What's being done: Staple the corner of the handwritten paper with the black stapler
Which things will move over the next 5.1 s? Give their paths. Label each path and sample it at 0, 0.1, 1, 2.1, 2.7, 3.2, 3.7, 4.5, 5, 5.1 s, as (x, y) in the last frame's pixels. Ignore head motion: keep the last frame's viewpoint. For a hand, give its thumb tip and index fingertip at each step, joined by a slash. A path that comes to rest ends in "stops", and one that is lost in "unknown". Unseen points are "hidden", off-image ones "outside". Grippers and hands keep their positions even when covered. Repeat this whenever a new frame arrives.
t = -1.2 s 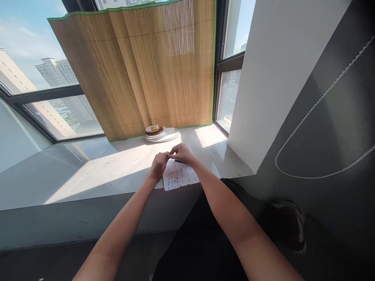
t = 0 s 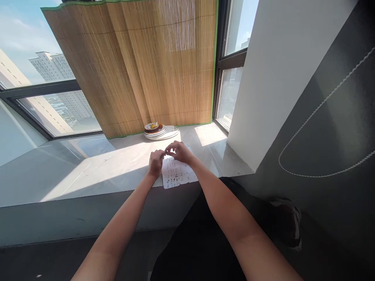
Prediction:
black stapler: (179, 158) (179, 158) (183, 156) (181, 154) (181, 154) (183, 156) (182, 156) (179, 156) (162, 151) (162, 153)
strip of staples: (165, 152) (165, 151) hidden (154, 154) (154, 154) (154, 154) hidden hidden hidden hidden
left hand: (163, 152)/(165, 157) (162, 151)/(166, 154) (153, 154)/(153, 155) (164, 159)/(167, 157) (173, 161)/(174, 156) (175, 162)/(173, 155) (161, 149)/(164, 148) (153, 151)/(156, 148) (150, 153)/(157, 150) (150, 153)/(157, 150)
right hand: (166, 153)/(165, 154) (166, 152)/(166, 153) (182, 160)/(181, 154) (181, 158)/(180, 154) (183, 156)/(177, 150) (190, 149)/(189, 147) (191, 152)/(192, 149) (179, 159)/(180, 157) (167, 152)/(160, 155) (165, 153)/(160, 156)

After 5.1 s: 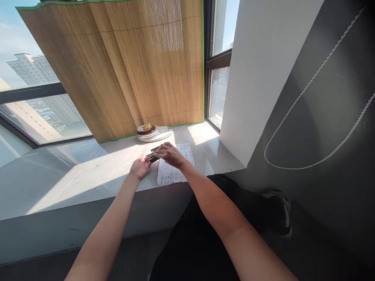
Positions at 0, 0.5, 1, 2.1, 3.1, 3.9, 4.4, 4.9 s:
black stapler: (155, 154) (172, 151) (179, 155) (179, 155) (169, 154) (166, 156) stops
strip of staples: hidden (147, 158) (153, 156) hidden (197, 137) stops
left hand: (143, 155)/(150, 151) (147, 156)/(152, 151) (154, 156)/(161, 155) (149, 162)/(154, 158) (156, 156)/(159, 155) (158, 157)/(160, 156) (161, 160)/(161, 160) (160, 159)/(160, 159)
right hand: (158, 154)/(154, 157) (173, 154)/(172, 151) (157, 156)/(151, 156) unknown

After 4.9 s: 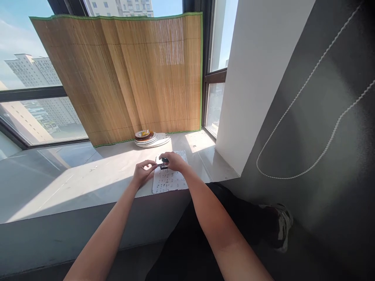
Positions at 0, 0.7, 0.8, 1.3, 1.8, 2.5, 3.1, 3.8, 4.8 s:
black stapler: (165, 163) (161, 168) (161, 168) (179, 153) (190, 155) (185, 148) (178, 147) (177, 147) (183, 147)
left hand: (157, 165)/(157, 165) (160, 168)/(158, 162) (160, 167)/(158, 162) (161, 169)/(164, 166) (163, 169)/(165, 165) (182, 167)/(186, 161) (182, 168)/(187, 160) (182, 169)/(186, 161) (182, 160)/(186, 155)
right hand: (167, 163)/(160, 161) (160, 169)/(154, 167) (158, 169)/(152, 167) (181, 154)/(177, 149) (188, 151)/(192, 148) (194, 152)/(189, 148) (192, 151)/(186, 148) (192, 151)/(186, 148) (200, 151)/(200, 148)

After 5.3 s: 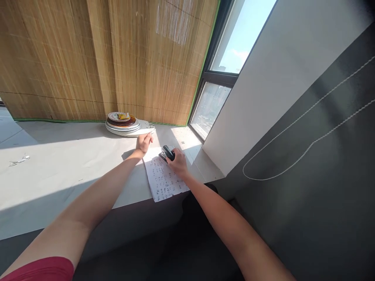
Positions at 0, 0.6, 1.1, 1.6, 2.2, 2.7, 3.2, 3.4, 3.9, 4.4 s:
black stapler: (168, 154) (163, 168) (163, 168) (163, 168) (163, 168) (163, 168) (163, 168) (163, 168) (180, 173) (187, 177)
handwritten paper: (166, 175) (190, 169) (187, 170) (187, 174) (150, 182) (141, 192) (137, 194) (150, 187) (158, 183) (158, 181)
left hand: (150, 131)/(151, 142) (158, 137)/(151, 145) (143, 153)/(144, 152) (113, 174)/(109, 163) (112, 171)/(111, 163) (99, 167)/(99, 157) (100, 166)/(101, 159) (107, 169)/(111, 161) (142, 181)/(146, 171) (142, 179)/(143, 170)
right hand: (168, 156)/(171, 154) (196, 144)/(195, 148) (187, 146)/(183, 143) (181, 149)/(178, 145) (142, 152)/(137, 146) (134, 155)/(130, 148) (136, 157)/(137, 145) (155, 155)/(157, 146) (165, 154)/(163, 158) (166, 165)/(163, 161)

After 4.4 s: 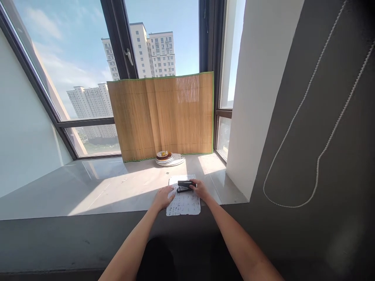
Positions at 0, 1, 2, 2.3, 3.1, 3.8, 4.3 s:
black stapler: (186, 186) (191, 186) (188, 182) (187, 178) (191, 170) (192, 163) (187, 166)
handwritten paper: (183, 197) (190, 180) stops
left hand: (174, 194)/(175, 189) (174, 193)/(171, 184) (173, 194)/(171, 186) (173, 195)/(173, 189) (173, 168)/(171, 173) (173, 163)/(177, 165) (177, 166)/(182, 165)
right hand: (190, 185)/(188, 182) (194, 177)/(199, 183) (189, 189)/(190, 186) (190, 188)/(189, 185) (193, 177)/(191, 176) (193, 167)/(193, 164) (192, 170)/(185, 169)

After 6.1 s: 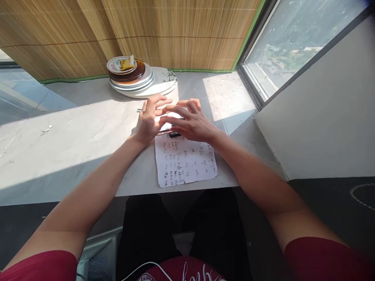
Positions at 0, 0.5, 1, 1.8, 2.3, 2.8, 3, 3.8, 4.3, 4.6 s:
black stapler: (176, 133) (176, 133) (176, 133) (176, 133) (183, 126) (187, 119) (187, 118) (187, 118) (192, 115) (195, 111)
strip of staples: (163, 113) (163, 114) (193, 89) (210, 102) (211, 101) (211, 101) (211, 101) (211, 101) hidden hidden
left hand: (162, 102)/(161, 99) (169, 111)/(162, 104) unknown
right hand: (174, 128)/(161, 121) (175, 125)/(160, 119) (196, 98)/(190, 91) (215, 105)/(211, 104) (182, 133)/(176, 122) (183, 123)/(183, 117) (183, 123)/(183, 117) (183, 123)/(183, 116) (187, 119)/(187, 111) (190, 116)/(191, 108)

